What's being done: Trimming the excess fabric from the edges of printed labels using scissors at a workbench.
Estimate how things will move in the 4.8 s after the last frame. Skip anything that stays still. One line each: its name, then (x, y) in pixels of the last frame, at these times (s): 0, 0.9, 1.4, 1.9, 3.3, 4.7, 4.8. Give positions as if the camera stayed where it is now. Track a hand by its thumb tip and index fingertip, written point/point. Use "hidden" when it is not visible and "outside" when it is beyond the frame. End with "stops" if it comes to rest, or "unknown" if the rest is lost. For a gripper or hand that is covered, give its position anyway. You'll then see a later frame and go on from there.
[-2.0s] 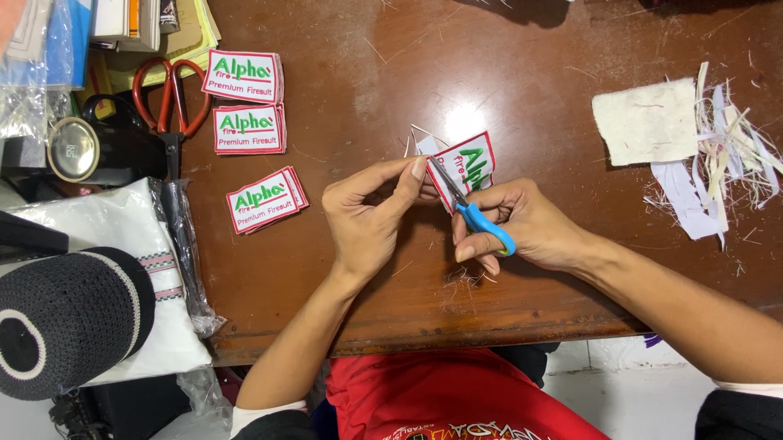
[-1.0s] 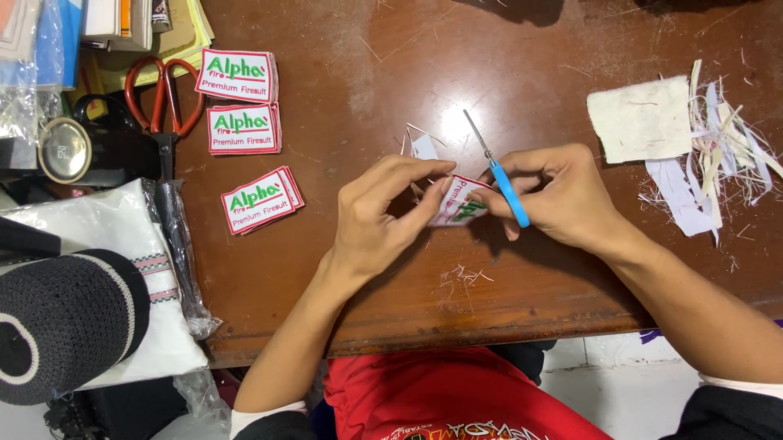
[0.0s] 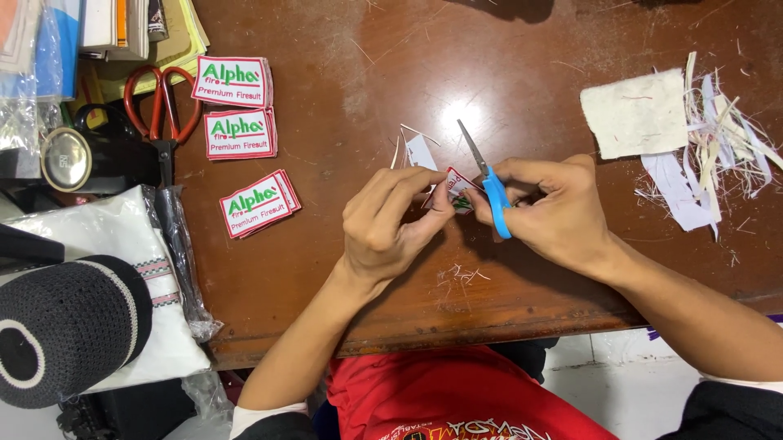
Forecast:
small blue-handled scissors: (489, 178) (489, 186) (497, 165) (470, 206) (493, 185) (498, 153) (498, 153)
red-bordered Alpha fabric label: (456, 191) (455, 191) (451, 189) (441, 186) (437, 179) (456, 201) (456, 201)
left hand: (441, 180)/(442, 177) (439, 181)/(436, 177) (430, 173)/(427, 165) (413, 161)/(412, 156) (397, 155)/(404, 156) (395, 147)/(426, 154) (424, 168)/(432, 156)
right hand: (464, 195)/(471, 198) (465, 193)/(477, 194) (466, 199)/(476, 185) (456, 253)/(467, 250) (480, 235)/(477, 220) (472, 189)/(481, 189) (471, 188)/(480, 188)

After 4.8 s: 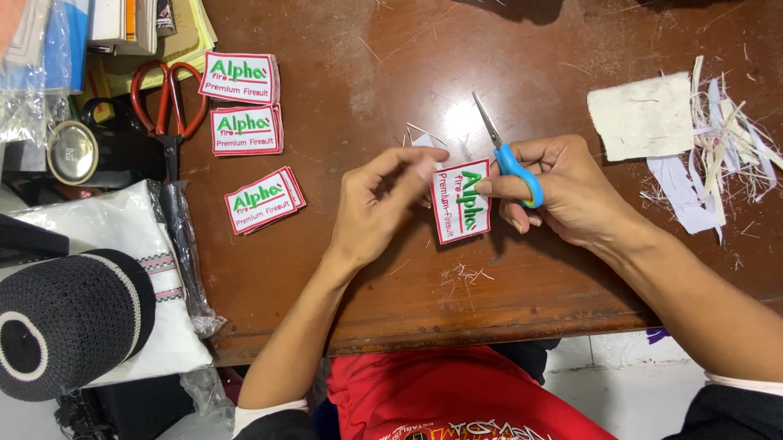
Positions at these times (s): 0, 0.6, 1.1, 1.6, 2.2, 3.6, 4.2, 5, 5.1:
small blue-handled scissors: (504, 153) (483, 199) (479, 203) (478, 204) (472, 204) (504, 166) (510, 166) (489, 189) (490, 186)
red-bordered Alpha fabric label: (461, 200) (435, 192) (430, 194) (425, 197) (421, 202) (470, 214) (475, 202) (467, 206) (468, 206)
left hand: (430, 166)/(438, 155) (430, 173)/(424, 154) (418, 170)/(424, 158) (412, 171)/(422, 157) (408, 173)/(419, 163) (457, 188)/(459, 167) (453, 184)/(447, 178) stops
right hand: (476, 188)/(486, 187) (468, 254)/(474, 234) (465, 255)/(475, 243) (467, 257)/(477, 245) (461, 252)/(465, 241) (468, 192)/(479, 175) (480, 178)/(491, 164) (468, 196)/(481, 181) (470, 191)/(482, 177)

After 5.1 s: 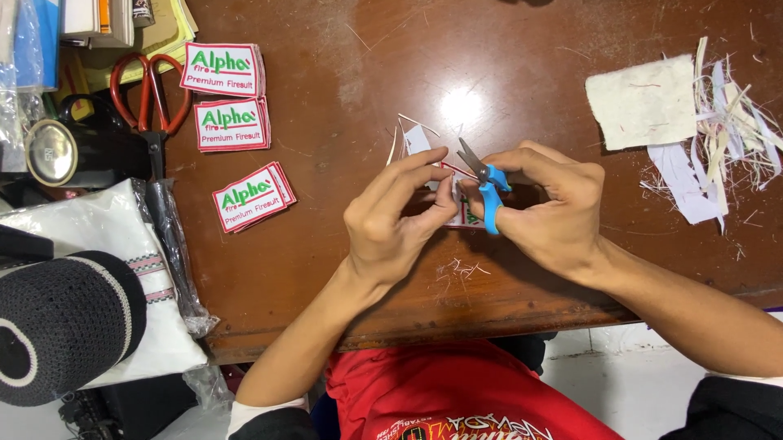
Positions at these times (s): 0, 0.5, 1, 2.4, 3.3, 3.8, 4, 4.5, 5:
small blue-handled scissors: (486, 180) (489, 181) (475, 198) (473, 201) (474, 203) (484, 204) (501, 159) (501, 172) (493, 178)
red-bordered Alpha fabric label: (462, 200) (463, 195) (456, 193) (434, 182) (425, 184) (427, 184) (429, 187) (457, 207) (452, 208)
left hand: (447, 180)/(447, 174) (451, 187)/(445, 173) (446, 184)/(446, 175) (414, 175)/(411, 161) (406, 182)/(406, 175) (400, 180)/(403, 175) (409, 182)/(408, 178) (444, 195)/(444, 185) (446, 196)/(444, 184)
right hand: (465, 185)/(477, 170) (469, 185)/(480, 168) (473, 191)/(466, 176) (466, 259)/(483, 251) (472, 262)/(484, 248) (481, 265)/(493, 250) (472, 218)/(473, 185) (463, 200)/(468, 186) (462, 201)/(467, 187)

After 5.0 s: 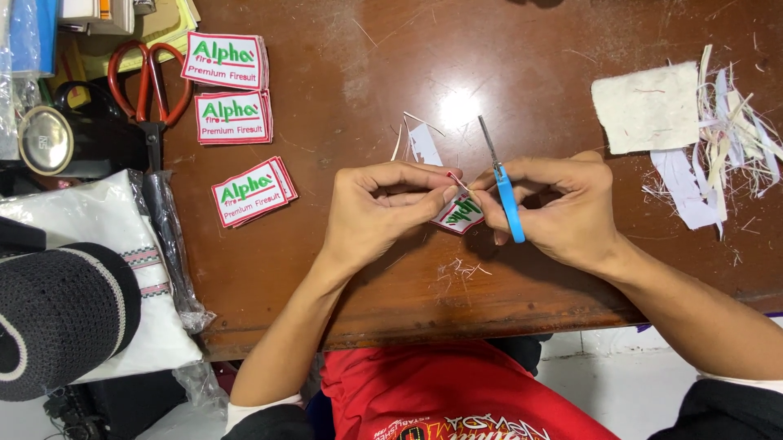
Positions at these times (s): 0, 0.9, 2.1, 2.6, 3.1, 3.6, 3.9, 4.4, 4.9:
small blue-handled scissors: (502, 178) (500, 173) (476, 199) (494, 185) (521, 132) (498, 158) (499, 160) (493, 172) (481, 185)
red-bordered Alpha fabric label: (459, 208) (450, 216) (430, 181) (426, 177) (463, 181) (454, 216) (456, 213) (455, 223) (453, 235)
left hand: (453, 195)/(451, 183) (452, 190)/(448, 187) (416, 173)/(417, 166) (412, 172)/(415, 164) (417, 159)/(420, 181) (444, 176)/(444, 176) (410, 144)/(419, 173) (423, 161)/(430, 188) (452, 194)/(435, 222)
right hand: (469, 201)/(475, 187) (465, 199)/(471, 187) (465, 255)/(485, 249) (482, 237)/(480, 221) (483, 169)/(492, 164) (472, 196)/(485, 194) (473, 198)/(483, 199) (469, 207)/(478, 206) (465, 220)/(481, 223)

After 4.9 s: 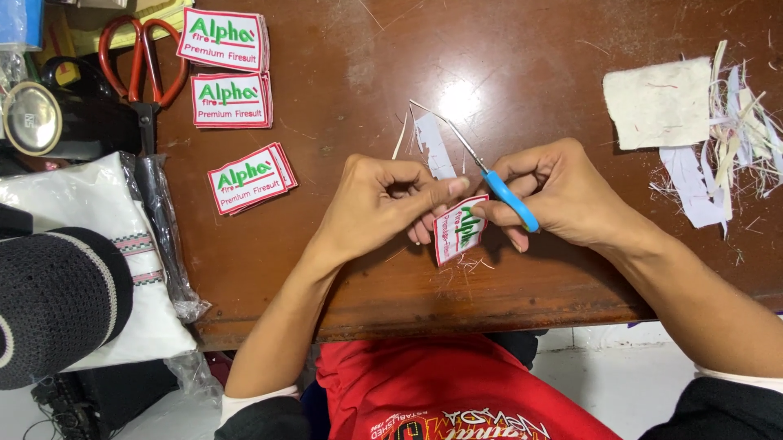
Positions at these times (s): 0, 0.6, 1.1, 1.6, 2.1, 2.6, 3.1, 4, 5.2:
small blue-handled scissors: (491, 178) (489, 182) (486, 187) (486, 186) (516, 172) (526, 140) (535, 131) (537, 126) (486, 192)
red-bordered Alpha fabric label: (460, 229) (461, 241) (460, 242) (463, 247) (461, 214) (444, 187) (441, 196) (422, 183) (388, 167)
left hand: (462, 187)/(443, 215) (458, 194)/(447, 212) (465, 197)/(458, 210) (469, 198)/(460, 214) (461, 195)/(483, 178) (464, 187)/(456, 169) (465, 193)/(458, 178) (446, 173)/(436, 162) (411, 155)/(400, 139)
right hand: (473, 214)/(489, 217) (472, 218)/(483, 221) (470, 224)/(484, 227) (473, 223)/(483, 224) (491, 209)/(482, 186) (488, 183)/(488, 169) (489, 167)/(493, 157) (494, 167)/(496, 158) (468, 244)/(472, 221)

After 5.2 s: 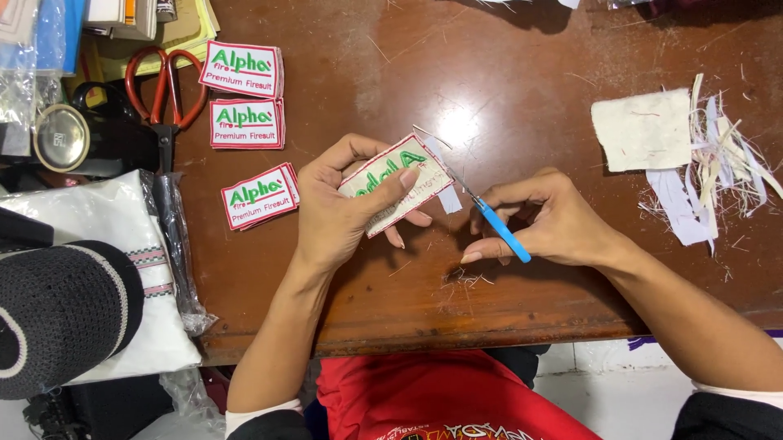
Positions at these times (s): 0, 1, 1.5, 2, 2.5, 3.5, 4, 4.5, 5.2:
right hand: (468, 257)/(471, 235) (462, 259)/(466, 239) (459, 257)/(466, 238) (459, 254)/(467, 237) (458, 255)/(466, 238) (459, 243)/(469, 230) (459, 245)/(468, 231) (458, 250)/(468, 233) (457, 241)/(468, 226)

